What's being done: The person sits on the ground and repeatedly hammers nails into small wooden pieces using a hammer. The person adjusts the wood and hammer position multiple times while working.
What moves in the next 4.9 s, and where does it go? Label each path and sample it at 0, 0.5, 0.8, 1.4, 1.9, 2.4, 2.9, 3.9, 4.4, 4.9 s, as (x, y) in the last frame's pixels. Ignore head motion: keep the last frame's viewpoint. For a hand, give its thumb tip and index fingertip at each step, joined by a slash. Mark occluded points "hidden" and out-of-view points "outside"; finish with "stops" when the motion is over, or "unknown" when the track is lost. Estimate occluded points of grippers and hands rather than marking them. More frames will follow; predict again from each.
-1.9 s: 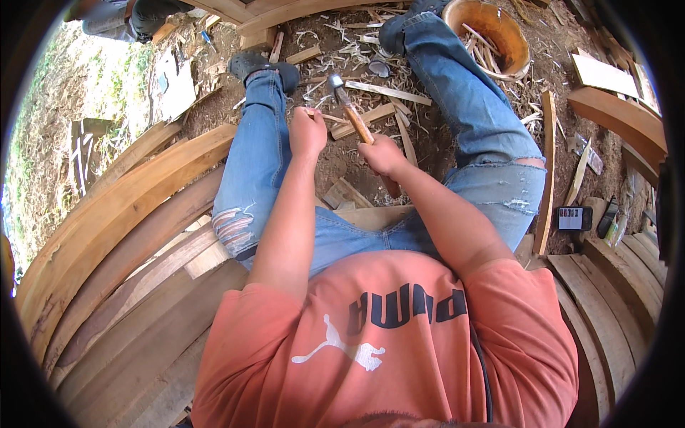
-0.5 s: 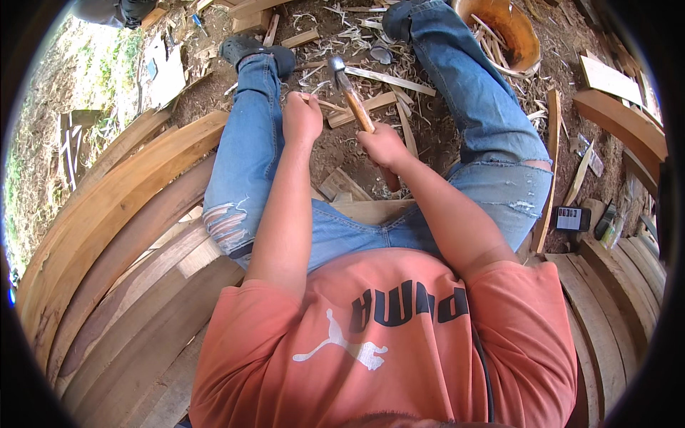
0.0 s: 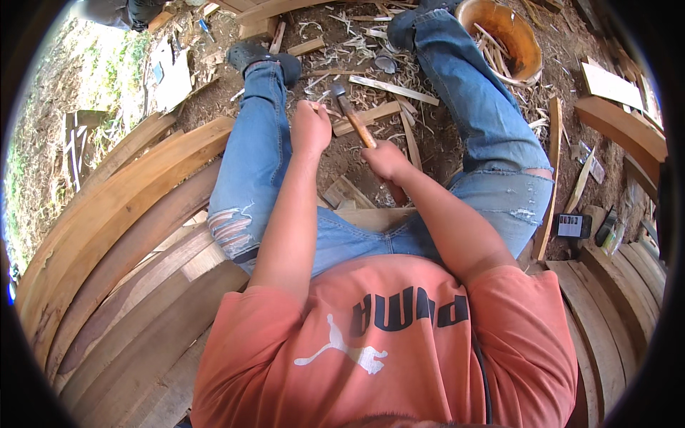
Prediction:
wooden-handled hatchet hammer: (362, 131) (361, 125) (361, 128) (368, 134) (375, 123) (371, 124) (366, 136) (358, 132) (373, 135) (374, 133)
left hand: (323, 106)/(315, 108) (321, 103)/(314, 108) (319, 100)/(311, 105) (319, 101)/(311, 105) (318, 107)/(312, 107) (320, 122)/(313, 115) (319, 112)/(310, 109) (319, 112)/(310, 108) (325, 107)/(315, 102) (326, 106)/(315, 101)
right hand: (365, 151)/(369, 158) (362, 149)/(367, 154) (363, 150)/(367, 155) (367, 152)/(373, 157) (372, 143)/(374, 149) (369, 142)/(373, 154) (367, 154)/(372, 164) (363, 153)/(369, 156) (374, 152)/(380, 156) (375, 151)/(382, 161)

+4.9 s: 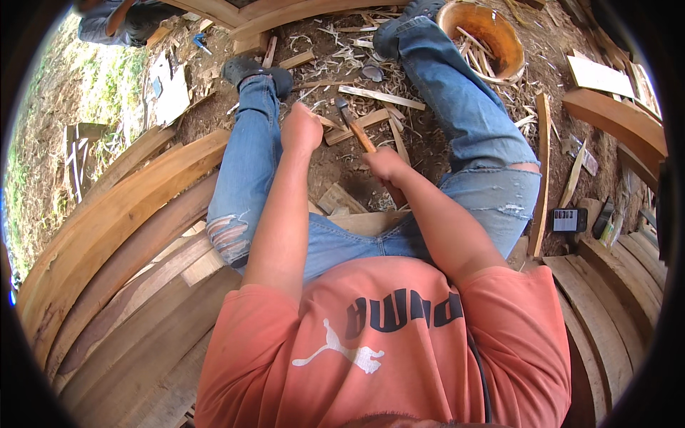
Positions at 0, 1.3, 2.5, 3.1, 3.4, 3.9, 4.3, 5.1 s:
wooden-handled hatchet hammer: (364, 140) (357, 144) (349, 142) (366, 138) (371, 133) (368, 136) (366, 135) (371, 139)
thin wooden stick: (321, 120) (313, 121) (315, 125) (317, 127) (310, 135) (314, 133) (318, 132) (305, 117)
left hand: (316, 116)/(306, 113) (314, 114)/(302, 117) (314, 120)/(303, 119) (311, 126)/(301, 123) (304, 137)/(300, 134) (308, 137)/(301, 130) (311, 137)/(303, 127) (275, 128)/(279, 128)

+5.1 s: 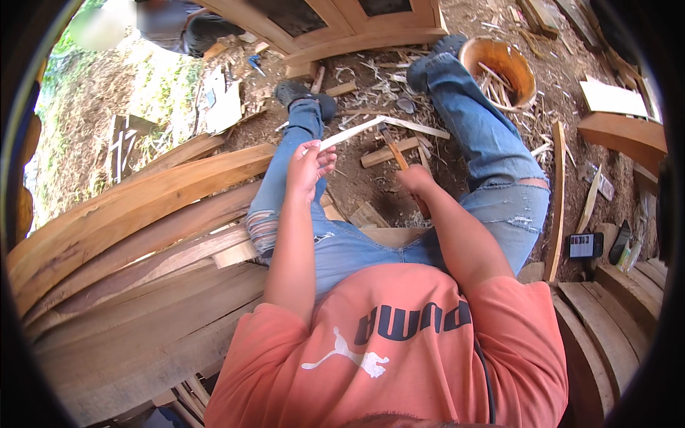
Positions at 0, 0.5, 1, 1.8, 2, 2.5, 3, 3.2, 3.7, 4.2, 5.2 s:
wooden-handled hatchet hammer: (402, 164) (417, 172) (433, 200) (358, 208) (358, 208) (358, 208) (427, 191) (427, 190) (409, 175) (389, 171) (381, 163)
thin wooden stick: (345, 135) (315, 135) (335, 111) (323, 148) (326, 154) (336, 158) (349, 142) (355, 132) (358, 132) (361, 140) (367, 143)
left hand: (319, 141)/(322, 142) (301, 173)/(308, 163) (336, 158)/(343, 139) (309, 164)/(297, 145) (307, 168)/(302, 154) (311, 158)/(312, 152) (343, 136)/(338, 135) (355, 136)/(350, 135) (357, 134)/(356, 133) (357, 131)/(359, 133) (359, 132)/(363, 132)
right hand: (399, 174)/(406, 182) (424, 186)/(427, 181) (449, 203)/(448, 183) (350, 153)/(346, 141) (358, 158)/(353, 148) (369, 170)/(366, 149) (436, 201)/(449, 186) (435, 204)/(445, 191) (413, 193)/(417, 190) (398, 191)/(401, 187) (387, 182)/(393, 182)

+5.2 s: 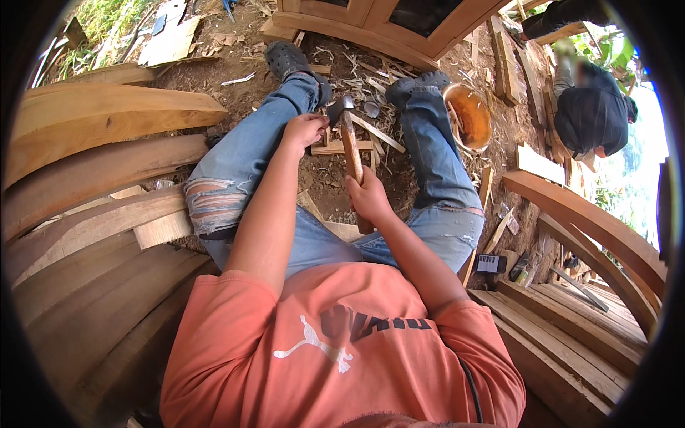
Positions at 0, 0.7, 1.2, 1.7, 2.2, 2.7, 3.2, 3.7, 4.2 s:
wooden-handled hatchet hammer: (353, 158) (354, 152) (352, 160) (358, 163) (358, 153) (359, 174) (371, 163) (369, 166) (372, 180)
thin wooden stick: (326, 133) (327, 131) (324, 132) (327, 128) (328, 131) (331, 125) (336, 123) (338, 119) (332, 137)
left hand: (325, 119)/(326, 120) (327, 117)/(326, 121) (330, 117)/(328, 122) (332, 119)/(331, 121) (332, 118)/(330, 122) (330, 117)/(332, 118) (338, 121)/(337, 120) (341, 119)/(339, 118) (328, 122)/(328, 121)
right hand: (347, 178)/(350, 179) (349, 173)/(353, 173) (351, 179)/(358, 177) (355, 179)/(359, 184) (354, 169)/(357, 172) (357, 188)/(361, 191) (368, 182)/(370, 186) (366, 185)/(368, 189) (361, 193)/(358, 205)

